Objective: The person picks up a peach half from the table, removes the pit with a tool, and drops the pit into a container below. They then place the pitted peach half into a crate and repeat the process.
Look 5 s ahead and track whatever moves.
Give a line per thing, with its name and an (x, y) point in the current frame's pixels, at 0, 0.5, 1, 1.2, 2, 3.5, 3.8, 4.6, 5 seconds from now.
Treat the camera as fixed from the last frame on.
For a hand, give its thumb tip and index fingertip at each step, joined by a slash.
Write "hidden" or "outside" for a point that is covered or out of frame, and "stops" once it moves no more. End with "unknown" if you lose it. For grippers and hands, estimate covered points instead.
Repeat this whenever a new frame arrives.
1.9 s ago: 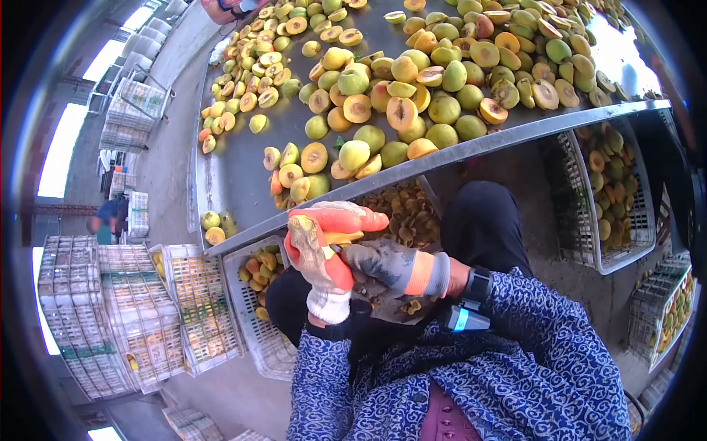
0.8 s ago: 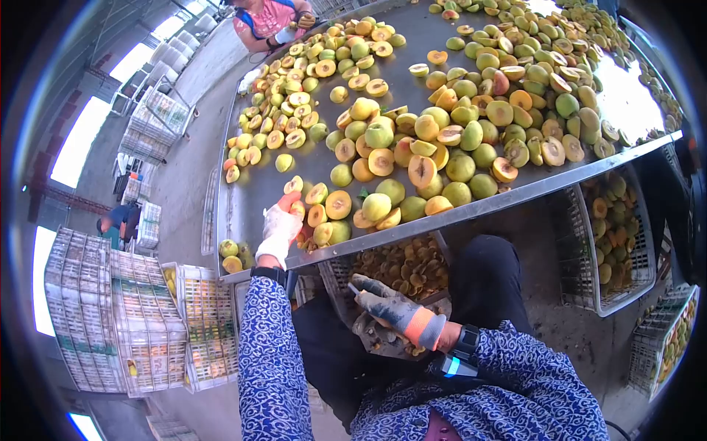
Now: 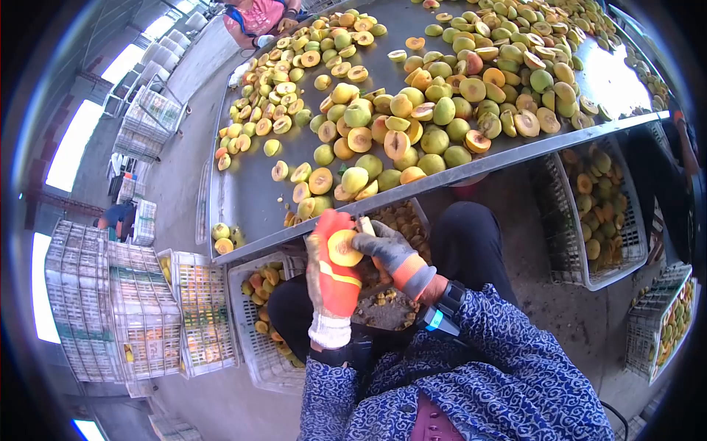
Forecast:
pitting tool with wooden handle: (367, 227) (344, 255) (343, 267) (346, 268) (356, 270) (350, 247) (350, 248) (356, 260) (344, 247)
yellow peach half: (345, 248) (324, 249) (335, 257) (337, 258) (334, 243) hidden hidden hidden hidden
yellow peach half: (320, 181) (320, 181) (320, 181) (320, 181) (320, 181) (330, 239) (338, 241) (347, 237) (346, 236)
left hand: (332, 239)/(334, 216) (304, 240)/(313, 221) (304, 247)/(332, 239) (305, 249)/(336, 242) (318, 228)/(343, 241) (308, 224)/(317, 208) (307, 227)/(334, 212) (318, 225)/(351, 220) (320, 215)/(349, 214)
right hand: (355, 240)/(350, 232) (342, 269)/(341, 263) (339, 280)/(340, 275) (343, 288)/(342, 277) (351, 257)/(363, 281) (343, 260)/(350, 257) (343, 260)/(347, 251) (358, 248)/(365, 278) (350, 250)/(359, 276)

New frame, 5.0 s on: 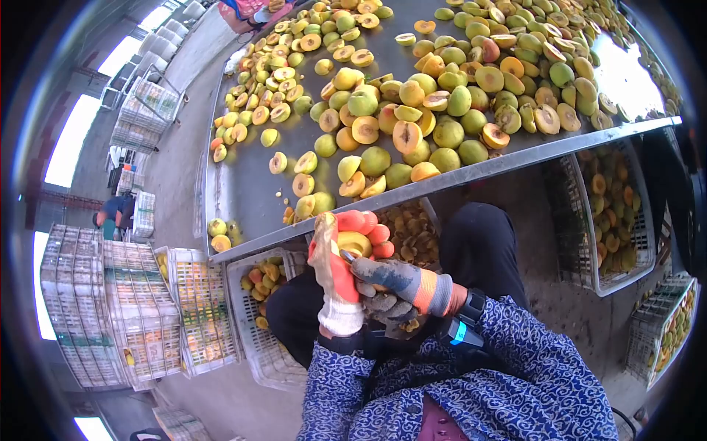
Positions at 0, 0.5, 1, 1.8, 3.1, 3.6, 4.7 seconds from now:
pitting tool with wooden handle: (350, 259) (369, 266) (350, 237) (348, 271) (349, 268) (354, 271) (350, 290)
yellow-green peach half: (305, 206) (305, 206) (285, 227) (341, 268) (357, 259) (359, 264) (311, 259)
left hand: (322, 220)/(355, 218) (257, 238)/(248, 231) (281, 212)/(281, 197) (306, 251)/(338, 247) (313, 246)/(359, 243) (320, 230)/(351, 252) (271, 230)/(293, 252)
right hand: (357, 263)/(367, 290) (365, 245)/(362, 272) (351, 247)/(348, 264) (348, 297)/(332, 283) (351, 274)/(342, 292) (352, 288)/(340, 283) (350, 267)/(355, 289)

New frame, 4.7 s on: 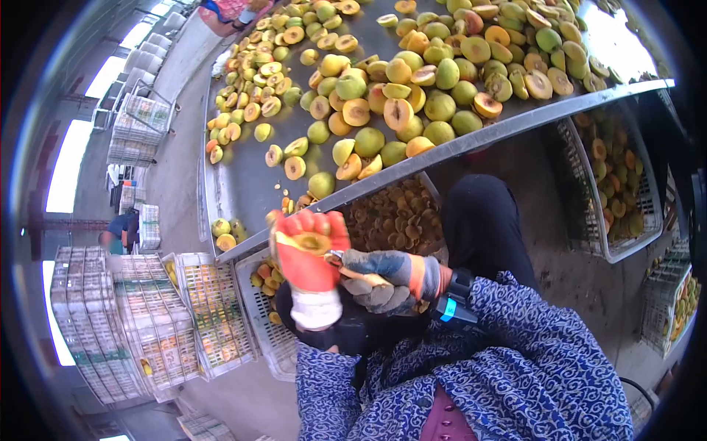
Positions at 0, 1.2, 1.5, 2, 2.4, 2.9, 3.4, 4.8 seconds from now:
pitting tool with wooden handle: (353, 271) (354, 225) (353, 240) (353, 241) (357, 243) (368, 252) (378, 261) (332, 257)
green peach half: (321, 185) (318, 228) (343, 236) (347, 234) (348, 237) (358, 240) hidden hidden
yellow peach half: (295, 168) (295, 168) (295, 168) (295, 168) (295, 168) (295, 168) (295, 168) (311, 259)
left hand: (269, 219)/(292, 239) (287, 210)/(306, 186) (311, 216)/(330, 193) (324, 216)/(337, 195) (317, 221)/(334, 197) (344, 207)/(359, 203) (250, 231)/(246, 226) (273, 248)/(296, 220)
right hand: (351, 248)/(358, 269) (350, 241)/(349, 251) (350, 260)/(350, 245) (351, 261)/(350, 249) (350, 255)/(352, 261) (356, 258)/(369, 284) (367, 232)/(362, 257) (331, 273)/(333, 258)

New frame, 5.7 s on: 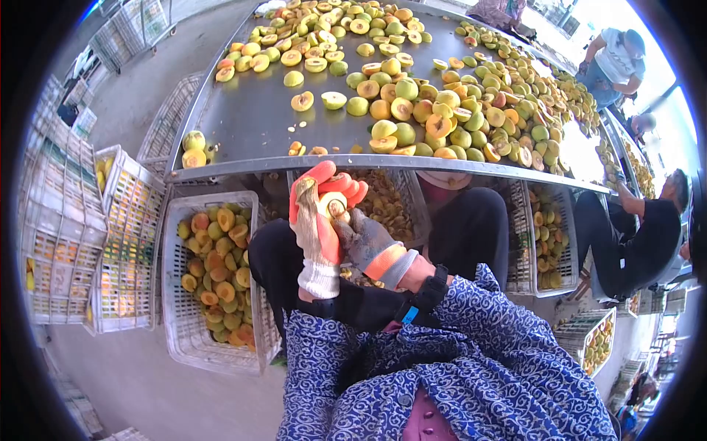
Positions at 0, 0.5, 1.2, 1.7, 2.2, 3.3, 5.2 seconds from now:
yellow peach half: (333, 206) (336, 203) (336, 207) (334, 208) (336, 209) (351, 200) hidden
left hand: (303, 182)/(326, 170) (294, 185)/(330, 163) (297, 183)/(320, 164) (305, 181)/(323, 169) (313, 182)/(326, 173) (322, 166)/(345, 160) (392, 181)/(390, 164)
right hand: (332, 223)/(336, 225) (344, 212)/(339, 221) (341, 222)/(342, 213) (338, 221)/(340, 215) (336, 225)/(335, 219) (356, 211)/(343, 230) (347, 208)/(343, 228)

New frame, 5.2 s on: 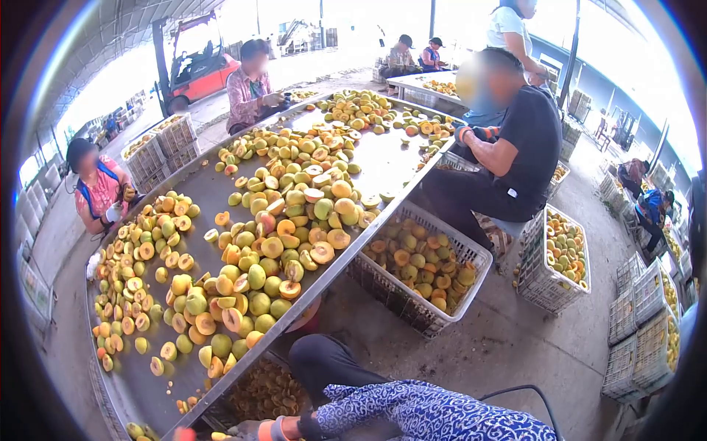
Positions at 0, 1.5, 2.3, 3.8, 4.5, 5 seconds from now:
pitting tool with wooden handle: hidden hidden (226, 373) (219, 411) (222, 413) (226, 411)
yellow peach half: (157, 366) hidden (196, 396) (206, 413) (211, 414) (214, 410)
yellow-green peach half: (169, 351) (199, 377) (199, 371) stops
left hand: (206, 440)/(198, 428) (196, 385)/(184, 363) (190, 393)/(165, 369) (187, 413)/(186, 395) (189, 411)/(192, 399) (195, 408)/(197, 397)
right hand: outside (230, 431)/(238, 434) (217, 381)/(217, 376) (218, 419)/(224, 419) stops

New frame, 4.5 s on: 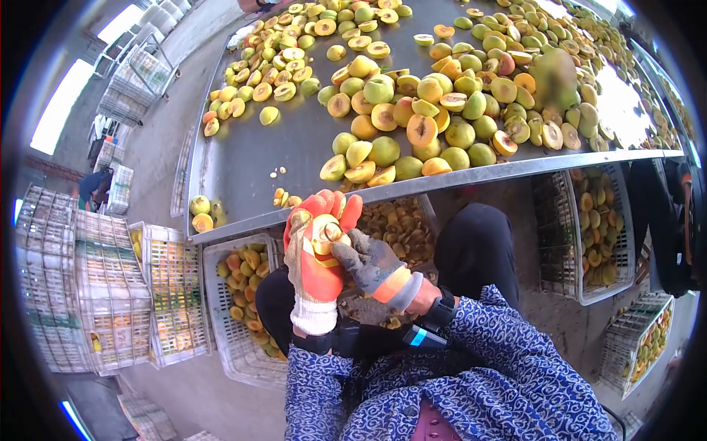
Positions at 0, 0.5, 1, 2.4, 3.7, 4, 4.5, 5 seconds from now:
pitting tool with wooden handle: (339, 236) (345, 237) hidden hidden hidden hidden (372, 263) (368, 237)
yellow peach half: (324, 233) (338, 232) (347, 232) (362, 228) hidden (378, 247) hidden hidden
yellow-green peach half: (333, 168) (333, 168) (333, 168) (333, 168) (333, 168) (333, 168) (333, 168) (323, 155)
left hand: (298, 218)/(314, 204) (315, 221)/(328, 205) (326, 196)/(350, 202) (325, 209)/(359, 197) unknown
right hand: (333, 246)/(335, 243) (338, 245)/(331, 245) (349, 224)/(325, 220) (361, 231)/(353, 217) unknown

